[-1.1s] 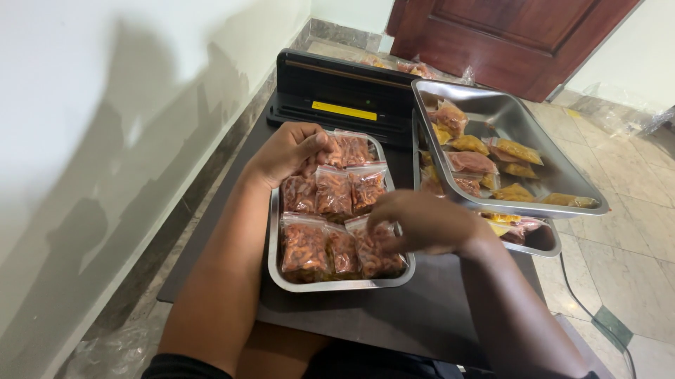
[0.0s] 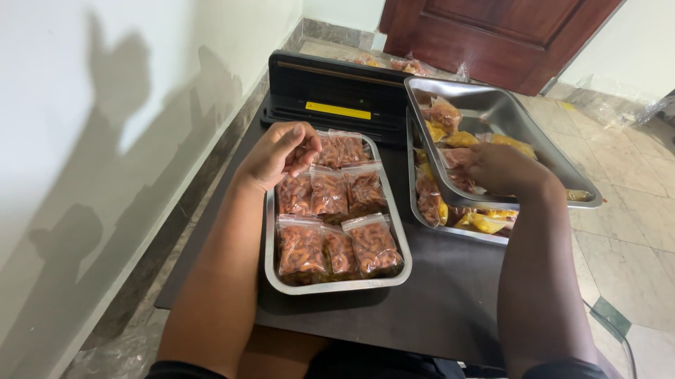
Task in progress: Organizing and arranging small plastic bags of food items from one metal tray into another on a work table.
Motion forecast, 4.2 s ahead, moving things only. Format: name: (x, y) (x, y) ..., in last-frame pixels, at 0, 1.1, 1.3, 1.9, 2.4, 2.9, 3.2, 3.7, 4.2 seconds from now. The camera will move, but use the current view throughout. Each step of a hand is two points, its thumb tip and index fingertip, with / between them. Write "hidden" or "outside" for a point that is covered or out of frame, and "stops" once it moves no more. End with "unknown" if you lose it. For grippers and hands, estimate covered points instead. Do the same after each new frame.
zip bag of pinkish-red snacks: (460, 160) (345, 155) (345, 161) (347, 176) (333, 188) (335, 256) (329, 258) (333, 261) (333, 261)
left hand: (304, 128)/(317, 151) (338, 171)/(339, 167) (343, 182)/(337, 174) (343, 192)/(342, 188) (348, 184)/(339, 186) (322, 134)/(326, 169) (326, 135)/(328, 170) (314, 135)/(315, 166) (318, 130)/(317, 163)
right hand: (475, 166)/(476, 175) (351, 187)/(351, 176) (340, 189)/(359, 164) (360, 185)/(363, 167) (350, 192)/(362, 144) (353, 256)/(351, 245) (342, 276)/(341, 272) (464, 166)/(469, 157) (448, 190)/(438, 162)

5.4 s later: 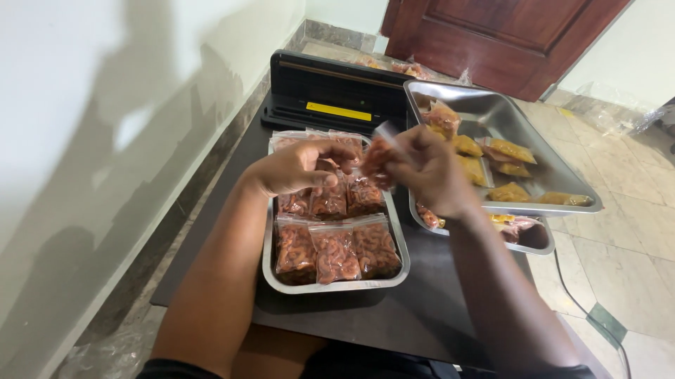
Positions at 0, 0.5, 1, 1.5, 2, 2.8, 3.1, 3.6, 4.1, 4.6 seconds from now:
zip bag of red-orange snacks: (381, 155) (351, 157) (348, 167) (348, 173) (291, 250) stops
left hand: (340, 182)/(355, 161) (347, 177)/(345, 169) (344, 190)/(333, 185) (333, 183)/(344, 174) (300, 114)/(310, 116) (298, 112)/(308, 115) (302, 116)/(310, 119) (303, 118)/(291, 140) stops
right hand: (381, 170)/(390, 152) (365, 164)/(378, 142) (365, 172)/(367, 159) (359, 190)/(361, 175) (309, 262)/(306, 255) (293, 266)/(290, 255) (351, 213)/(345, 205) (524, 189)/(542, 166) (511, 188)/(501, 187) (492, 182)/(500, 172)

